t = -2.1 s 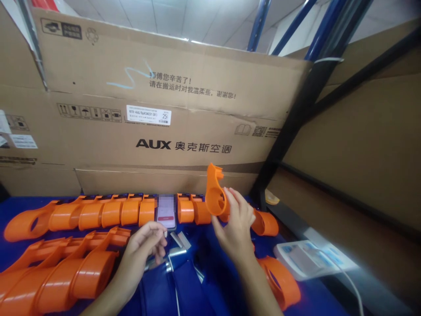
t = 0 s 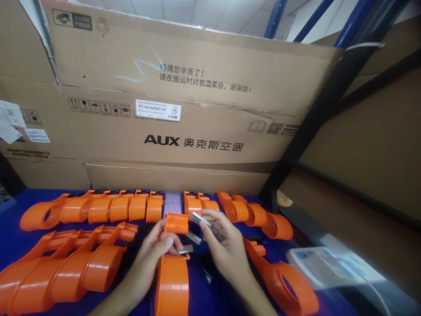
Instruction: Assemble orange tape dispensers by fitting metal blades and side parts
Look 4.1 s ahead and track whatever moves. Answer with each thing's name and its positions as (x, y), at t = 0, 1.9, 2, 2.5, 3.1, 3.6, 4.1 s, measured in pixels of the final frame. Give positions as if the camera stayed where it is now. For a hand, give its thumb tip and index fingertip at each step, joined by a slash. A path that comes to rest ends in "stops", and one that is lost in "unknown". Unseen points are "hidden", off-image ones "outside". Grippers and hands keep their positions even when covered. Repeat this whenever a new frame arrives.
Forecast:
orange tape dispenser body: (173, 272) (167, 280) (168, 280) (171, 279) (172, 279) (181, 285) (177, 285)
silver metal blade: (201, 219) (179, 218) (179, 218) (176, 216) (177, 216) (183, 222) hidden
left hand: (173, 233)/(176, 229) (173, 225)/(179, 233) (173, 225)/(179, 233) (172, 223)/(177, 236) (171, 226)/(177, 237) (180, 241)/(184, 231) (180, 244)/(184, 236)
right hand: (203, 222)/(201, 212) (194, 233)/(185, 225) (194, 233)/(185, 226) (221, 255)/(206, 247) (206, 240)/(204, 237) (199, 238)/(193, 225) (198, 237)/(189, 219)

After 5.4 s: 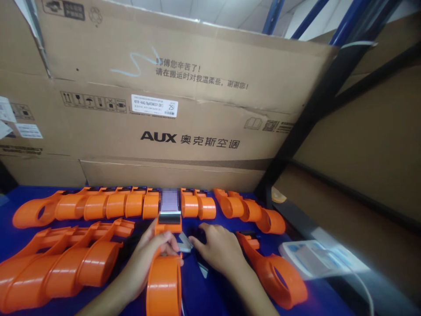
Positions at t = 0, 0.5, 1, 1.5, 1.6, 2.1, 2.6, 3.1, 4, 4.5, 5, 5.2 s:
orange tape dispenser body: (164, 275) (164, 275) (165, 279) (166, 276) (166, 276) (165, 275) (168, 276) (168, 286) (146, 270) (147, 273) (164, 273) (173, 278)
black blade cover: (170, 219) (171, 219) (173, 225) (172, 224) (172, 224) (169, 222) (171, 224) (176, 233) hidden hidden hidden hidden
small blue side cap: hidden hidden (195, 228) (195, 226) (193, 227) (183, 236) (178, 244) (189, 242) (134, 214) (136, 216) (149, 219) (163, 224)
left hand: (173, 229)/(173, 231) (172, 229)/(171, 229) (176, 231)/(176, 225) (175, 230)/(176, 226) (175, 230)/(175, 226) (173, 228)/(175, 226) (175, 230)/(176, 226) (181, 242)/(175, 217) (132, 210)/(158, 216) (134, 211)/(164, 223) (150, 217)/(169, 217) (164, 223)/(176, 218)
right hand: (194, 235)/(200, 232) (192, 239)/(192, 231) (191, 227)/(193, 226) (190, 223)/(195, 225) (190, 224)/(194, 227) (185, 234)/(190, 242) (182, 239)/(190, 246) (193, 227)/(184, 217) (168, 262)/(164, 258) (171, 253)/(165, 254) (197, 222)/(194, 225) (194, 223)/(195, 225)

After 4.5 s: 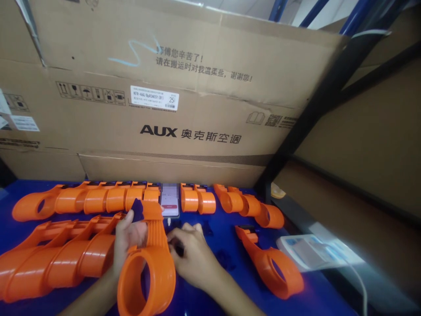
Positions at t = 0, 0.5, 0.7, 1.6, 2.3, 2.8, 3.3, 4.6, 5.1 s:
orange tape dispenser body: (148, 265) (165, 265) (173, 270) (185, 234) (172, 232) (168, 219) (166, 218) (188, 204) (225, 193)
small blue side cap: (137, 210) (150, 213) (164, 218) (161, 220) (151, 230) hidden hidden hidden hidden
long blue plastic flap: hidden hidden hidden (186, 214) (187, 225) (178, 236) (178, 235) (183, 180) (226, 177)
left hand: (134, 205)/(164, 217) (151, 211)/(170, 212) (164, 217)/(176, 212) (165, 219)/(163, 206) (157, 223)/(157, 203) unknown
right hand: (171, 247)/(166, 247) (197, 217)/(195, 219) (194, 217)/(196, 220) (192, 221)/(189, 208) (182, 237)/(183, 208) (177, 249)/(181, 215) (177, 248)/(180, 214) (199, 220)/(205, 194) (230, 207)/(229, 182)

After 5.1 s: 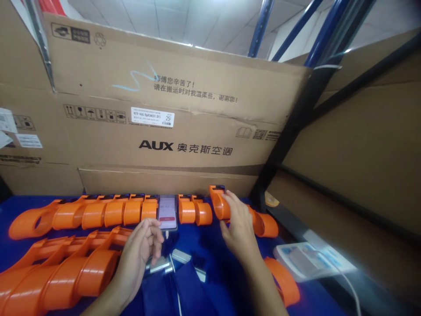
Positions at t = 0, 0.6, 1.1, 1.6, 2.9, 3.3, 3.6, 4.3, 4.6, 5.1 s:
orange tape dispenser body: (220, 203) (215, 209) stops
orange tape dispenser body: (99, 269) (99, 269) (99, 269) (99, 269) (72, 279) (173, 274) (183, 263) (151, 261) (155, 263) (154, 267)
orange tape dispenser body: (66, 280) (66, 280) (66, 280) (66, 280) (21, 299) (100, 263) stops
left hand: (148, 219)/(160, 224) (155, 224)/(162, 227) (159, 226)/(163, 230) (178, 261)/(186, 258) (46, 293)/(69, 249) (148, 294)/(183, 285) (165, 243)/(175, 212) (151, 230)/(143, 213) (154, 234)/(149, 215) (156, 235)/(152, 217)
right hand: (226, 217)/(223, 192) (222, 221)/(216, 198) (227, 227)/(218, 198) (220, 213)/(218, 197) (204, 220)/(198, 213) (190, 219)/(187, 230) (199, 214)/(196, 225) (177, 259)/(175, 254) (181, 248)/(175, 252) (184, 237)/(179, 242)

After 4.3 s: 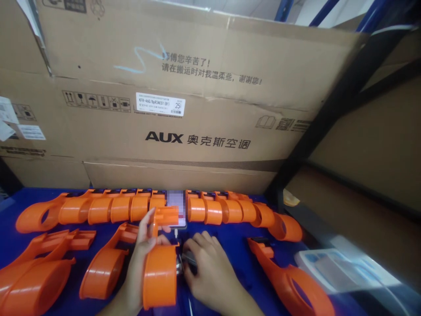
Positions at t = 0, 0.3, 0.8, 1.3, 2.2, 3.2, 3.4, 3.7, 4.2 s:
orange tape dispenser body: (160, 266) (165, 269) (164, 272) (172, 278) (173, 278) (184, 284) (182, 280) (143, 253) (145, 252)
silver metal blade: hidden hidden (188, 250) (199, 227) (203, 220) (186, 218) (186, 215) (161, 195) (161, 196)
left hand: (160, 231)/(151, 210) (163, 236)/(157, 213) (165, 237)/(160, 215) (169, 240)/(167, 215) (171, 241)/(169, 212) (177, 249)/(172, 219) (174, 240)/(171, 215) (144, 218)/(148, 207) (145, 215)/(145, 203)
right hand: (188, 260)/(186, 255) (191, 249)/(185, 252) (195, 238)/(189, 242) (203, 224)/(202, 218) (209, 221)/(208, 215) (200, 232)/(194, 219) (200, 229)/(194, 215) (176, 259)/(167, 240) (168, 275)/(163, 262)

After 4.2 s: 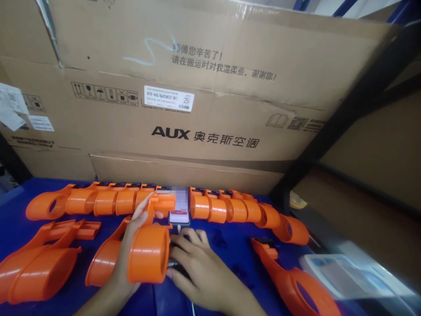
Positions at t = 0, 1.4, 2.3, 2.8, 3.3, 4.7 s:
orange tape dispenser body: (149, 246) (177, 265) (182, 279) (177, 281) (178, 282) (175, 284)
silver metal blade: (165, 192) (183, 204) hidden hidden hidden hidden
black blade cover: hidden (213, 214) (192, 227) (184, 231) (183, 232) (181, 227)
left hand: (150, 209)/(149, 198) (172, 226)/(169, 206) (186, 245)/(183, 220) (182, 239)/(182, 226) (182, 238)/(181, 228) (183, 237)/(180, 223)
right hand: (170, 270)/(166, 256) (217, 222)/(216, 209) (198, 234)/(191, 222) (193, 239)/(186, 226) (199, 233)/(188, 217) (212, 242)/(206, 233)

